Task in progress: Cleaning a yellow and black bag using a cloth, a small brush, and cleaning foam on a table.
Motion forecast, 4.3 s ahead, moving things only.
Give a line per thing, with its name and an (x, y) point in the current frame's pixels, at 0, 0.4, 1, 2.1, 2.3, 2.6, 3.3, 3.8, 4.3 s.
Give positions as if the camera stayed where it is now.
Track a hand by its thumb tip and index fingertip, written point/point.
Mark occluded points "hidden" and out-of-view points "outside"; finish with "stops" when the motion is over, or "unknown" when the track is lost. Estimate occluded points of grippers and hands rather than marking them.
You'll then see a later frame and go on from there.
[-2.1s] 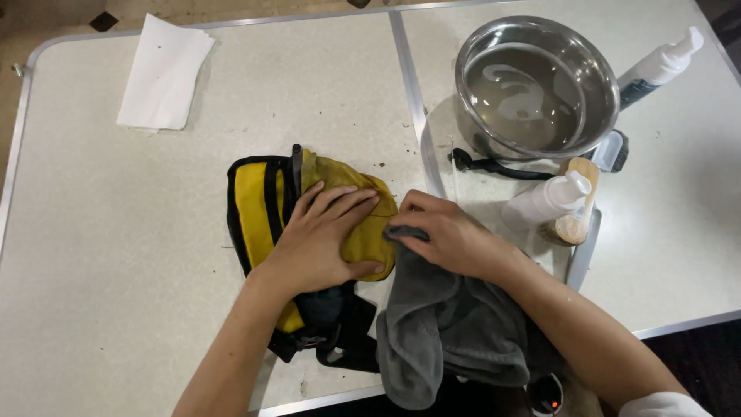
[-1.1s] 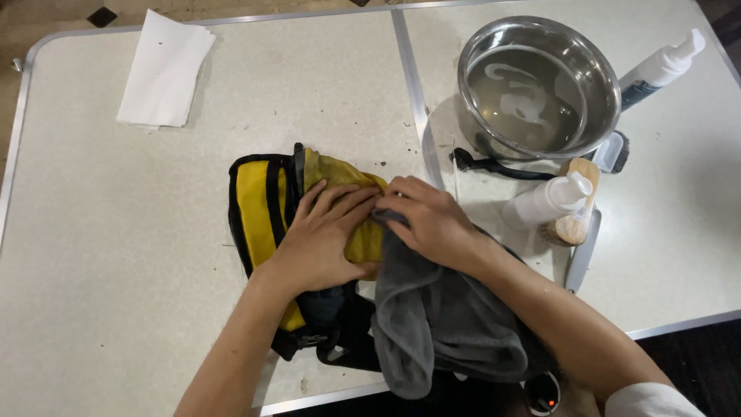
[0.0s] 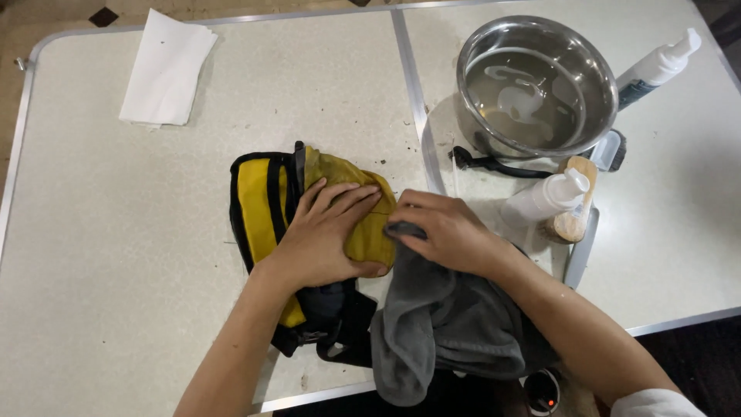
right hand: (401, 237)/(386, 226) (397, 236)/(391, 222) (389, 266)/(378, 253) (392, 261)/(381, 254) (399, 233)/(390, 223) (398, 231)/(390, 223) (393, 243)/(387, 232) (396, 232)/(390, 221) (387, 264)/(376, 257)

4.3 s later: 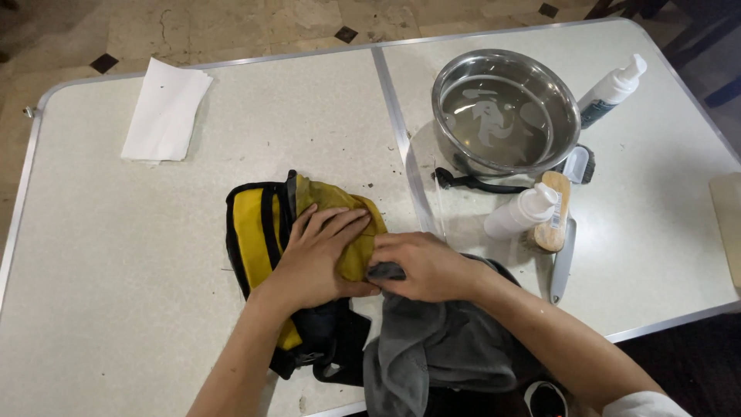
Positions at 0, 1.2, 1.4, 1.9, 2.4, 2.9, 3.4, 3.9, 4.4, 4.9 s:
gray cloth: (437, 341) (436, 339) (436, 334) (437, 340) (437, 333) (439, 340) (436, 333) (437, 334) (438, 341) (438, 319)
right hand: (377, 281)/(367, 274) (375, 274)/(369, 267) (388, 261)/(380, 250) (383, 279)/(382, 266) (388, 253)/(387, 244) (381, 279)/(379, 271) (388, 254)/(384, 246) (389, 259)/(384, 247) (384, 276)/(380, 265) (403, 226)/(401, 212)

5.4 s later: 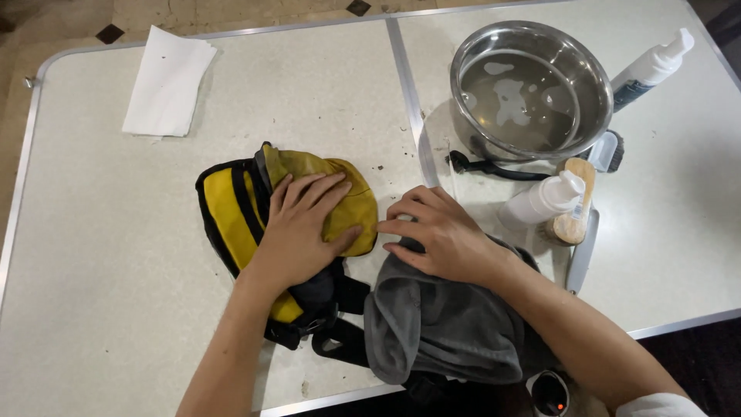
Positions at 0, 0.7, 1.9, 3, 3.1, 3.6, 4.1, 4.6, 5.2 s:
left hand: (361, 229)/(352, 186) (346, 227)/(341, 224) (360, 240)/(360, 235) (370, 228)/(364, 226) (370, 229)/(365, 223) (366, 236)/(366, 214) (367, 238)/(369, 208) (372, 248)/(369, 209) (374, 250)/(372, 206)
right hand: (387, 244)/(378, 235) (386, 231)/(380, 219) (388, 223)/(385, 222) (400, 208)/(395, 198) (398, 208)/(393, 199) (388, 222)/(375, 216) (396, 238)/(379, 223) (389, 235)/(381, 225) (390, 228)/(382, 219)

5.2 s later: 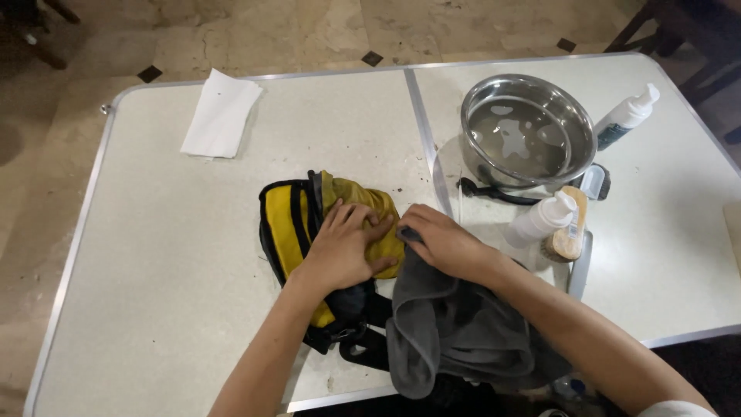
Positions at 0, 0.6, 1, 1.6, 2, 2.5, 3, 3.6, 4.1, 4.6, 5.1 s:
right hand: (409, 243)/(402, 234) (410, 267)/(403, 261) (414, 270)/(403, 260) (411, 237)/(402, 226) (413, 257)/(404, 244) (412, 244)/(406, 234) (417, 261)/(407, 252) (405, 246)/(398, 237) (411, 261)/(394, 256) (407, 255)/(391, 244) (407, 241)/(396, 228)

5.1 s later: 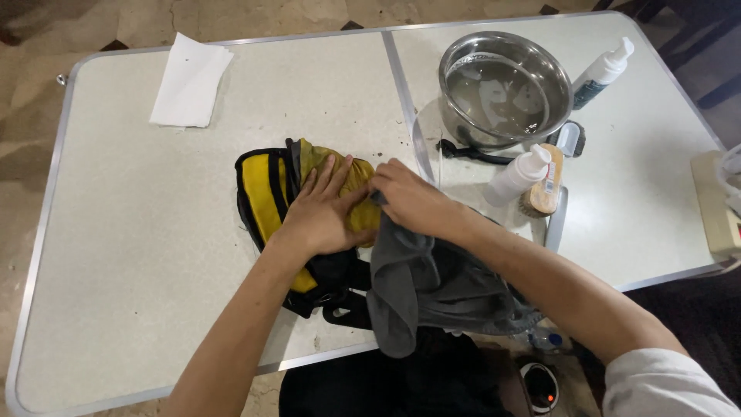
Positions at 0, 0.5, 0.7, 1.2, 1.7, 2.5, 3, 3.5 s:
thin white stick: (440, 169) (440, 169) (440, 166) (441, 160) (438, 133) (383, 198) (379, 207) (381, 210)
left hand: (374, 237)/(370, 186) (375, 238)/(372, 183) (377, 240)/(371, 184) (378, 238)/(372, 216) (364, 196)/(357, 192) (374, 225)/(360, 184) (374, 227)/(359, 179) (377, 231)/(355, 172)
right hand: (387, 206)/(376, 193) (383, 201)/(374, 185) (420, 196)/(424, 180) (441, 167)/(437, 156) (445, 131)/(439, 129) (400, 200)/(392, 196) (395, 205)/(386, 201) (395, 209)/(392, 214)

